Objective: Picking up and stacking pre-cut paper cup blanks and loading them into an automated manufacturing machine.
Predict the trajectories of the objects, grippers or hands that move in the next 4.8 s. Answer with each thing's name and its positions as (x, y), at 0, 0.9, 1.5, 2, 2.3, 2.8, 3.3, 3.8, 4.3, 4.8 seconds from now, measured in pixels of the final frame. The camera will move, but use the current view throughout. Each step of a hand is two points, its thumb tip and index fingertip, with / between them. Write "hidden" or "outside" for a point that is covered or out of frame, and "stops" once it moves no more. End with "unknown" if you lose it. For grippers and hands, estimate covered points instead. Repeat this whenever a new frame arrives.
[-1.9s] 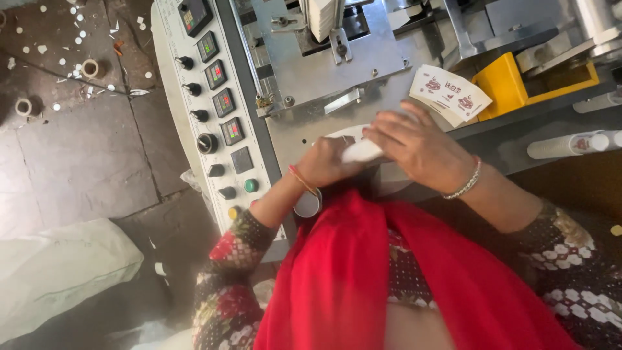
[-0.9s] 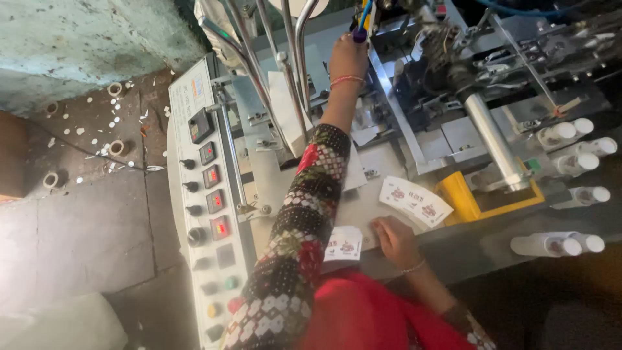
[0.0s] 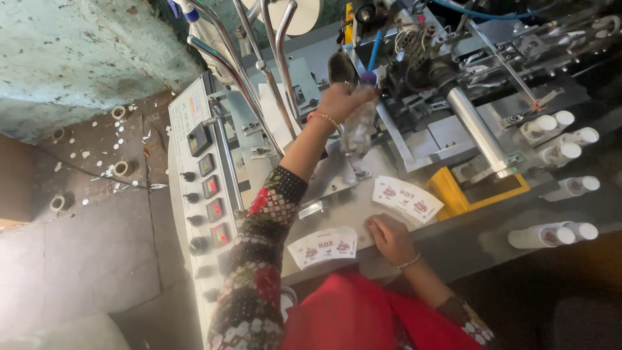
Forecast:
clear squeeze bottle with purple cap and blue nozzle: (360, 117) (359, 129) (337, 52) (342, 70) hidden hidden hidden hidden hidden hidden
small bunch of cup blanks: hidden hidden hidden hidden hidden (360, 248) (345, 317) (354, 286) (327, 241) hidden
left hand: (374, 92)/(356, 100) (373, 108)/(359, 114) (352, 49)/(333, 35) (351, 116)/(343, 109) (336, 221)/(334, 212) (352, 264)/(359, 262) (361, 317)/(356, 304) (349, 297)/(346, 286) (331, 255)/(317, 232) (322, 255)/(307, 225)
right hand: (372, 223)/(371, 222) (370, 224)/(372, 221) (375, 223)/(374, 221) (371, 222)/(373, 218) (397, 207)/(398, 191) (374, 260)/(379, 250) (372, 303)/(363, 293) (368, 290)/(360, 282) (335, 236)/(330, 222) (405, 208)/(413, 195)

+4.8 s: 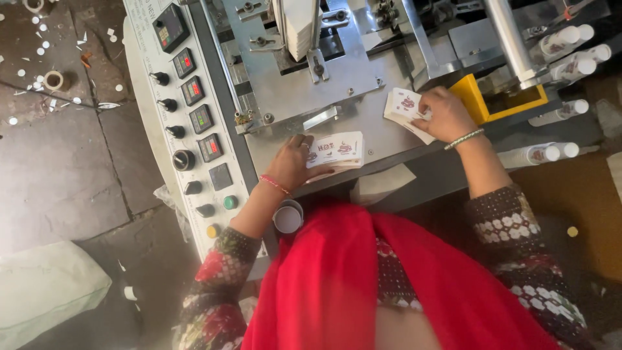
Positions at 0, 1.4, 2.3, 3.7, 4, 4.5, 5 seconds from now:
stack of printed cup blanks: (334, 154) (334, 154) (334, 154) (334, 154) (334, 154) (334, 154) (334, 168)
small bunch of cup blanks: hidden (357, 199) (336, 147) hidden hidden hidden hidden
small bunch of cup blanks: hidden hidden hidden (359, 203) (358, 197) (329, 137) hidden
left hand: (330, 168)/(312, 137) (365, 209)/(355, 194) (334, 164)/(313, 137) (366, 218)/(361, 196) (362, 207)/(353, 195) (331, 153)/(318, 149) (334, 184)/(326, 150)
right hand: (414, 122)/(424, 109) (352, 191)/(373, 187) (384, 124)/(389, 115) (379, 212)/(375, 202) (354, 193)/(374, 184) (346, 148)/(340, 128) (342, 182)/(345, 151)

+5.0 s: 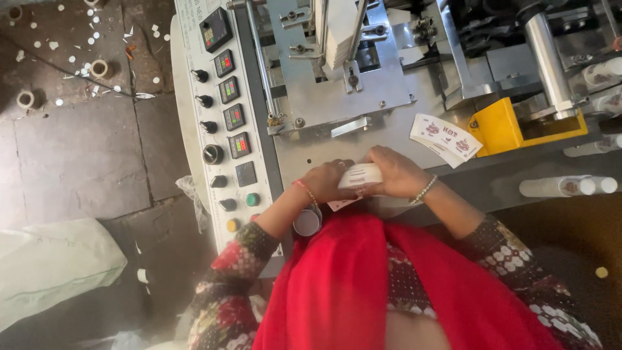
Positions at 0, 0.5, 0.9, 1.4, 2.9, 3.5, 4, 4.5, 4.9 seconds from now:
stack of printed cup blanks: (358, 179) (374, 158) (366, 160) (373, 144) hidden hidden hidden hidden hidden
thin stack of printed cup blanks: (445, 139) (445, 139) (445, 139) (445, 139) (445, 139) (436, 138) (412, 153) stops
small bunch of cup blanks: hidden hidden hidden hidden hidden hidden (417, 136) (402, 166) (383, 214)
left hand: (356, 194)/(351, 160) (353, 173)/(355, 146) (352, 177)/(351, 146) (338, 144)/(348, 121) (309, 124)/(308, 122) (344, 34)/(340, 38) (369, 150)/(358, 162) (386, 173)/(389, 176) (376, 221)/(376, 210)
right hand: (364, 193)/(370, 163) (389, 170)/(380, 138) (365, 193)/(376, 127) (376, 164)/(381, 130) outside (438, 151)/(443, 132) (412, 150)/(422, 136) (402, 184)/(407, 164) (397, 212)/(390, 202)

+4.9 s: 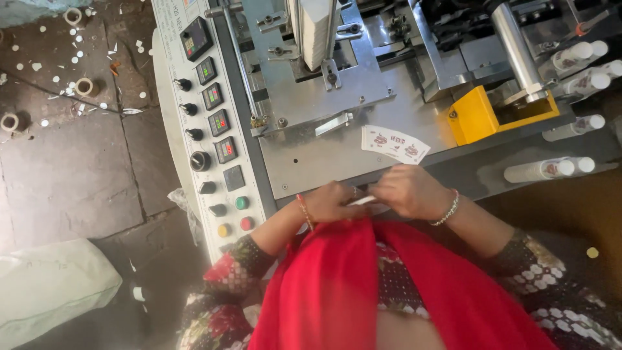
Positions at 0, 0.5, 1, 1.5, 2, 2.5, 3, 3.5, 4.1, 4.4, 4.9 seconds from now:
thin stack of printed cup blanks: (395, 144) (395, 144) (395, 144) (385, 144) (394, 141) (390, 144) (363, 196) (354, 203) (324, 119) (325, 102) (340, 198)
small bunch of cup blanks: (364, 200) (370, 203) (358, 177) (331, 167) (319, 171) stops
left hand: (364, 212)/(364, 202) (363, 218)/(356, 201) (359, 191)/(357, 193) (328, 156)/(325, 147) (365, 146)/(367, 142) (372, 148)/(375, 145) (365, 211)/(362, 186) (342, 213)/(339, 199) (317, 108)/(314, 113) (314, 109)/(314, 101) (351, 216)/(342, 198)
right hand: (384, 202)/(376, 192) (390, 206)/(370, 193) (378, 178)/(367, 163) (384, 158)/(393, 154) (405, 148)/(409, 129) (395, 149)/(399, 143) (375, 193)/(359, 182) (375, 174)/(370, 169) (342, 118)/(344, 112) (329, 108)/(334, 97) (353, 202)/(345, 192)

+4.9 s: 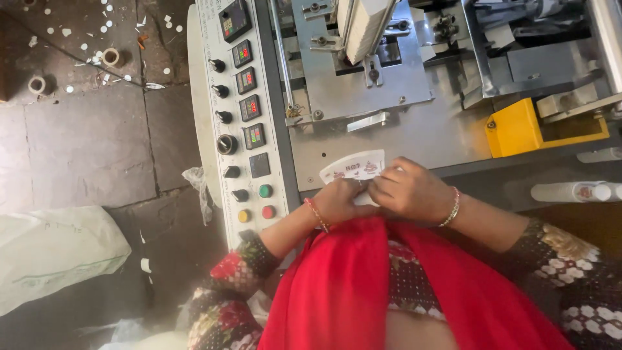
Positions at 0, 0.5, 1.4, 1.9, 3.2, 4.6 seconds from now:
thin stack of printed cup blanks: (366, 197) (372, 202) (360, 161) (351, 168) stops
thick stack of printed cup blanks: (417, 196) (417, 196) (417, 196) (410, 198) (455, 127) (460, 132)
left hand: (377, 217)/(367, 198) (362, 210)/(361, 206) (358, 174)/(345, 159) (391, 199)/(374, 204) (445, 118)/(423, 101) (391, 219)/(391, 211)
right hand: (382, 203)/(376, 193) (384, 203)/(378, 199) (443, 173)/(444, 166) (425, 186)/(436, 193) (482, 170)/(489, 159) (414, 227)/(408, 213)

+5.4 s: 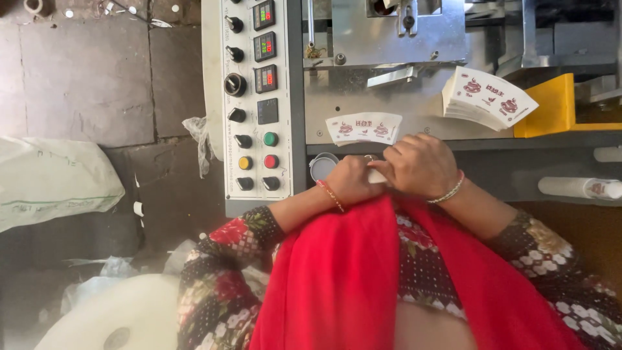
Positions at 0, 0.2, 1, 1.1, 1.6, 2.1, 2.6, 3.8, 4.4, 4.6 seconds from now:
small bunch of cup blanks: (377, 176) (372, 171) (373, 122) (369, 125) (369, 125) (369, 125) (369, 125) hidden hidden hidden
small bunch of cup blanks: hidden hidden hidden hidden (431, 139) (387, 194) (383, 175) (374, 122) (368, 124) (368, 124)
left hand: (383, 187)/(375, 172) (380, 181)/(371, 168) (360, 150)/(351, 119) (363, 149)/(353, 118) (403, 165)/(402, 149) (389, 201)/(377, 193) (387, 185)/(384, 167) (365, 141)/(351, 104) (391, 186)/(390, 184) (386, 191)/(385, 183)
right hand: (371, 163)/(398, 165) (370, 154)/(383, 162) (437, 110)/(447, 103) (467, 110)/(477, 93) (432, 159)/(446, 148) (407, 190)/(403, 181) (379, 167)/(400, 164) (472, 118)/(481, 99) (415, 187)/(418, 172) (408, 189)/(407, 172)

